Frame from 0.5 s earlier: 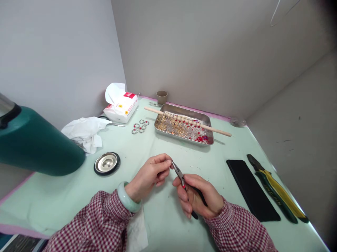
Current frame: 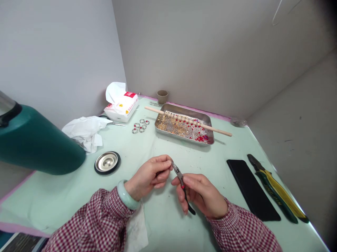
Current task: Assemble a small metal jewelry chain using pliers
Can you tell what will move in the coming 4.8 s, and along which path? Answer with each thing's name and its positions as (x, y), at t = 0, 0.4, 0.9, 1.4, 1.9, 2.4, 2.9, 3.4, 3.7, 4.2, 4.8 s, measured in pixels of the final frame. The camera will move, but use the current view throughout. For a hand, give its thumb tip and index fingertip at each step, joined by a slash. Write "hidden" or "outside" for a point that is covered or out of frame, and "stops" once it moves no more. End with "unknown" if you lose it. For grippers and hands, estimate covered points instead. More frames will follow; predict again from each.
small black-handled needle-nose pliers: (183, 182) (183, 180) (181, 180) (183, 177) (181, 176) (181, 180) (184, 174) stops
right hand: (183, 177)/(173, 183) (181, 175)/(174, 182) (179, 174)/(173, 183) (181, 173)/(174, 175) (179, 174)/(172, 176) (181, 173)/(171, 178) (182, 175)/(176, 173) (186, 175)/(180, 165) (186, 175)/(181, 166) (184, 175)/(178, 174) (184, 175)/(178, 167)

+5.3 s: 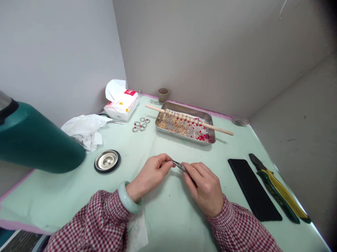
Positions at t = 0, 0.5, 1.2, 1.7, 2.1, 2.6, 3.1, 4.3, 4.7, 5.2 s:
right hand: (186, 173)/(181, 164) (186, 175)/(178, 172) (185, 171)/(177, 169) (182, 174)/(175, 170) (182, 172)/(174, 172) (181, 175)/(175, 173) (181, 174)/(174, 167) (181, 173)/(174, 169) (183, 174)/(176, 167) (184, 175)/(177, 169)

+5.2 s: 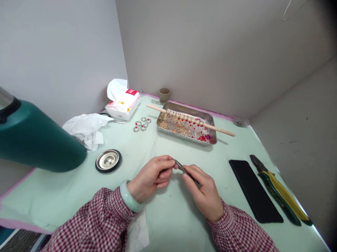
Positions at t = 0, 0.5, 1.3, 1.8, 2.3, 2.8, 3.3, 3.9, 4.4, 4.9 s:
small black-handled needle-nose pliers: (187, 173) (189, 175) (187, 175) (188, 172) (187, 173) (187, 174) (189, 173) (187, 173) (191, 166) (189, 167)
right hand: (185, 176)/(178, 170) (189, 178)/(181, 172) (185, 176)/(177, 172) (186, 173)/(179, 168) (186, 175)/(178, 168) (184, 175)/(178, 171) (186, 174)/(180, 169) (184, 175)/(177, 169) (189, 167)/(183, 163) (188, 168)/(183, 164)

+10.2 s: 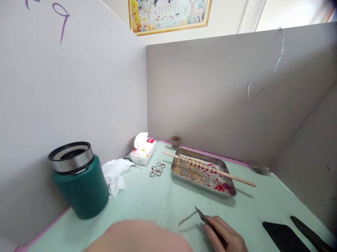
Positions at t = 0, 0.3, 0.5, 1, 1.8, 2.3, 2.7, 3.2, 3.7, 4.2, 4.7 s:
small black-handled needle-nose pliers: hidden (210, 224) (208, 225) (208, 225) (208, 226) (207, 226) (208, 224) (213, 223) (218, 225) (218, 226) (218, 223)
small metal jewelry chain: hidden (188, 218) (188, 222) (193, 228) (192, 228) (191, 228) (193, 226) (200, 212) (196, 212) (195, 211) (195, 215)
round black and steel bottle lid: hidden hidden (138, 236) outside (67, 141) (75, 142) (79, 142) hidden hidden hidden hidden

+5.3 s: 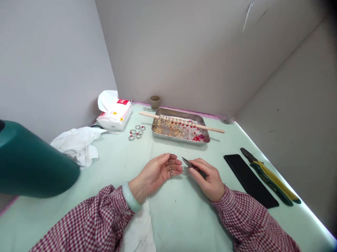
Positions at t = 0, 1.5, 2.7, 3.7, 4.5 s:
small black-handled needle-nose pliers: (193, 167) (184, 177) (183, 175) (183, 176) (187, 170)
small metal jewelry chain: (171, 167) (164, 159) (165, 161) stops
left hand: (170, 156)/(176, 158) (163, 150)/(166, 151) (163, 150)/(168, 151) (164, 150)/(169, 152) (166, 151)/(171, 155)
right hand: (191, 169)/(186, 165) (183, 178)/(178, 173) (184, 178)/(178, 172) (184, 178)/(178, 173) (193, 176)/(189, 168)

